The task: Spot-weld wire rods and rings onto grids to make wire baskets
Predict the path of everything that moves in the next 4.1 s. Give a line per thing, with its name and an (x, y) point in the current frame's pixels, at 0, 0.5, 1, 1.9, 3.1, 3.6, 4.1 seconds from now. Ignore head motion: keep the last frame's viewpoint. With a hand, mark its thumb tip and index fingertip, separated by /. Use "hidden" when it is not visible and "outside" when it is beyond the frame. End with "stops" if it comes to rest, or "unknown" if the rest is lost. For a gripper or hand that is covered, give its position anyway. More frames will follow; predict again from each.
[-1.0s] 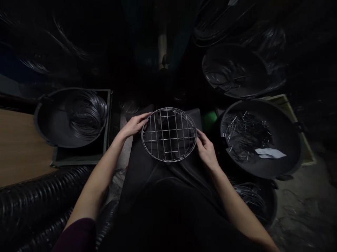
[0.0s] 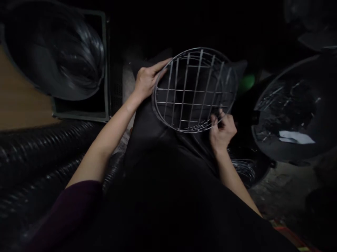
round wire grid basket: (195, 90) (199, 81) (194, 92) (197, 91) (195, 86) (212, 67) (242, 33)
thin wire ring: (194, 92) (199, 83) (193, 95) (196, 92) hidden hidden hidden
left hand: (168, 66)/(172, 56) (167, 65)/(174, 55) (170, 59)/(171, 49) (172, 65)/(174, 54) (235, 29)/(215, 22) unknown
right hand: (214, 114)/(216, 106) (189, 126)/(219, 105) (234, 102)/(231, 92) (212, 121)/(220, 106) (278, 117)/(280, 114) (260, 108)/(261, 106) (293, 111)/(289, 107)

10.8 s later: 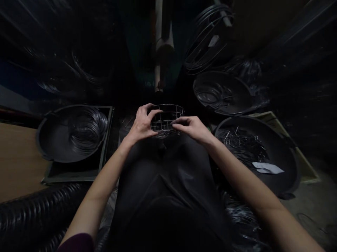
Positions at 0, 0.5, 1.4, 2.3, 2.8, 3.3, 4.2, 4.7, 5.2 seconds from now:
round wire grid basket: (165, 121) (161, 114) (161, 103) (159, 98) (155, 95) (156, 95) (162, 110) (161, 105) (160, 102)
short wire rods: (173, 125) (165, 115) (162, 100) (168, 92) hidden hidden hidden hidden hidden
left hand: (160, 131)/(161, 111) (155, 126)/(154, 104) (155, 113)/(152, 90) (154, 106)/(150, 85) (151, 97)/(149, 76) (144, 106)/(130, 86) (156, 120)/(153, 102) (158, 115)/(155, 97) (157, 109)/(153, 91)
right hand: (172, 126)/(170, 126) (168, 123)/(161, 118) (164, 108)/(160, 105) (168, 97)/(169, 97) (165, 87)/(167, 88) (195, 132)/(190, 138) (163, 119)/(158, 114) (165, 112)/(160, 108) (165, 107)/(161, 102)

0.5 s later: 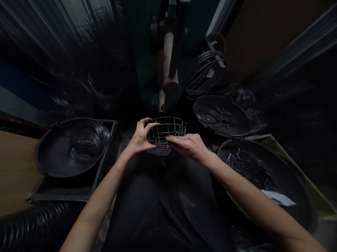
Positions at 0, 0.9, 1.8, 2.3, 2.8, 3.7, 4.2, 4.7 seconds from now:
round wire grid basket: (165, 134) (165, 124) (163, 119) (160, 115) (161, 115) (166, 131) (165, 126) (165, 123)
short wire rods: (168, 136) (167, 121) (172, 115) hidden hidden hidden hidden hidden
left hand: (158, 146)/(159, 125) (159, 133)/(158, 112) (159, 126)/(156, 107) (156, 117)/(155, 99) (149, 125)/(137, 105) (160, 140)/(158, 123) (162, 135)/(161, 118) (161, 130)/(159, 113)
right hand: (171, 144)/(165, 139) (169, 129)/(165, 125) (172, 119)/(174, 119) (170, 110)/(172, 111) (198, 155)/(193, 161) (167, 140)/(162, 134) (169, 133)/(165, 128) (169, 128)/(166, 123)

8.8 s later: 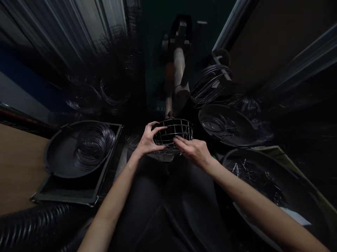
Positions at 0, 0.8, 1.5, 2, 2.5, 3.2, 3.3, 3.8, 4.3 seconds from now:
round wire grid basket: (172, 135) (171, 129) (170, 121) (165, 122) (171, 141) (174, 131) (174, 130) (170, 129) (170, 123)
short wire rods: (175, 134) (175, 125) hidden hidden hidden hidden hidden hidden hidden
left hand: (166, 145)/(166, 127) (165, 137)/(164, 118) (164, 122)/(163, 107) (153, 132)/(140, 114) (163, 148)/(168, 133) (165, 138)/(168, 120) (165, 136)/(168, 119) (165, 132)/(166, 115) (166, 122)/(166, 106)
right hand: (181, 143)/(173, 139) (179, 135)/(173, 131) (179, 118)/(179, 117) (210, 161)/(202, 157) (173, 145)/(172, 143) (176, 136)/(171, 130) (176, 135)/(171, 129) (180, 130)/(178, 127) (181, 117)/(181, 117)

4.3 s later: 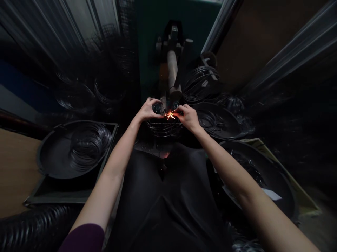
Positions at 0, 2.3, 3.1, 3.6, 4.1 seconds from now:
round wire grid basket: (165, 119) (169, 139) (167, 132) (168, 128) (167, 125)
short wire rods: hidden (239, 184) (169, 131) (170, 126) (170, 120)
left hand: (162, 118)/(161, 103) (162, 147)/(162, 128) (160, 142)/(162, 124) (160, 137)/(163, 119) (159, 132)/(162, 114)
right hand: (175, 113)/(175, 113) (230, 173)/(230, 176) (173, 139)/(166, 135) (172, 133)/(167, 131) (173, 127)/(170, 125)

